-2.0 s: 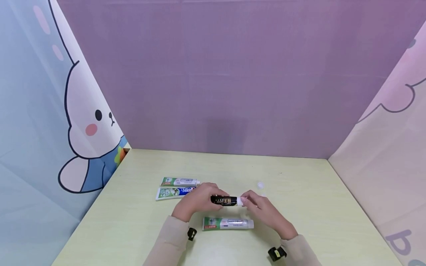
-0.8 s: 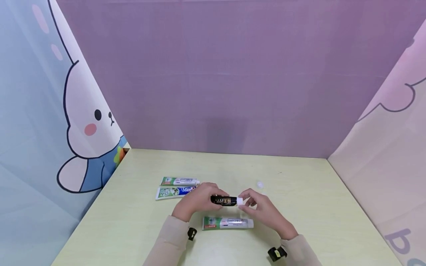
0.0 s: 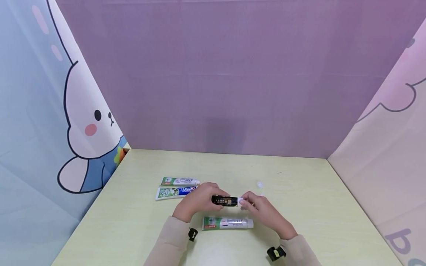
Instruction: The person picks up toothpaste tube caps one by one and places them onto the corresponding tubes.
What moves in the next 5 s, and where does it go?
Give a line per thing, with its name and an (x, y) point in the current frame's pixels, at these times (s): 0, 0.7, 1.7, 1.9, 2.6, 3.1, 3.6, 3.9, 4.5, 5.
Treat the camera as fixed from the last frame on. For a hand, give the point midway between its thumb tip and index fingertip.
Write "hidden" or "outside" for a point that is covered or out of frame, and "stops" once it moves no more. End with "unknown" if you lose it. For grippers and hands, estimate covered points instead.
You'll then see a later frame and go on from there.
black toothpaste tube: (217, 200) (217, 200) (221, 201) (222, 200) (223, 201) (224, 204) (223, 212) stops
large white toothpaste cap: (240, 201) (240, 202) (245, 201) (247, 200) (248, 202) (248, 205) (248, 213) stops
left hand: (224, 204) (224, 203) (214, 202) (209, 203) (209, 202) (209, 206) (209, 213) (210, 214) (210, 213) (207, 208)
right hand: (239, 203) (234, 203) (239, 203) (241, 203) (245, 204) (246, 208) (244, 216) (244, 216) (244, 216) (246, 213)

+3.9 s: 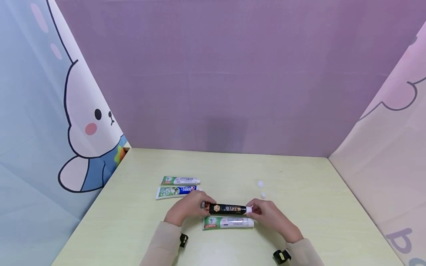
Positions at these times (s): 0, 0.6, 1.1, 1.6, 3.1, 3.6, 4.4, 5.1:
blue and green Crest toothpaste tube: (178, 191) (178, 191) (178, 191) (178, 191) (180, 190) (181, 189) (189, 192) (197, 194)
left hand: (211, 211) (211, 210) (209, 205) (195, 194) (184, 192) (186, 190) (195, 194) (203, 198)
right hand: (245, 212) (245, 212) (247, 209) (249, 208) (251, 206) (253, 205) (259, 202) (262, 196)

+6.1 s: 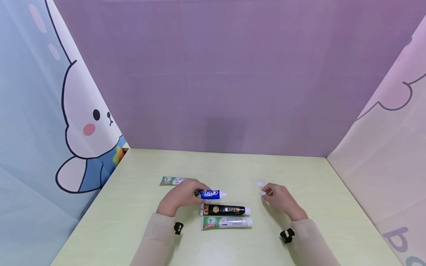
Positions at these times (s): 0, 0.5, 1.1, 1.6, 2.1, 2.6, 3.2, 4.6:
blue and green Crest toothpaste tube: (200, 194) (201, 194) (201, 195) (206, 195) (210, 196) stops
small white toothpaste cap: (263, 193) (263, 195) (259, 195) (251, 195) (246, 197) (241, 199) stops
left hand: (207, 198) (208, 198) (208, 198) (213, 199) (217, 200) stops
right hand: (261, 195) (262, 196) (258, 197) (248, 197) (244, 199) (239, 201) (238, 201) (236, 197)

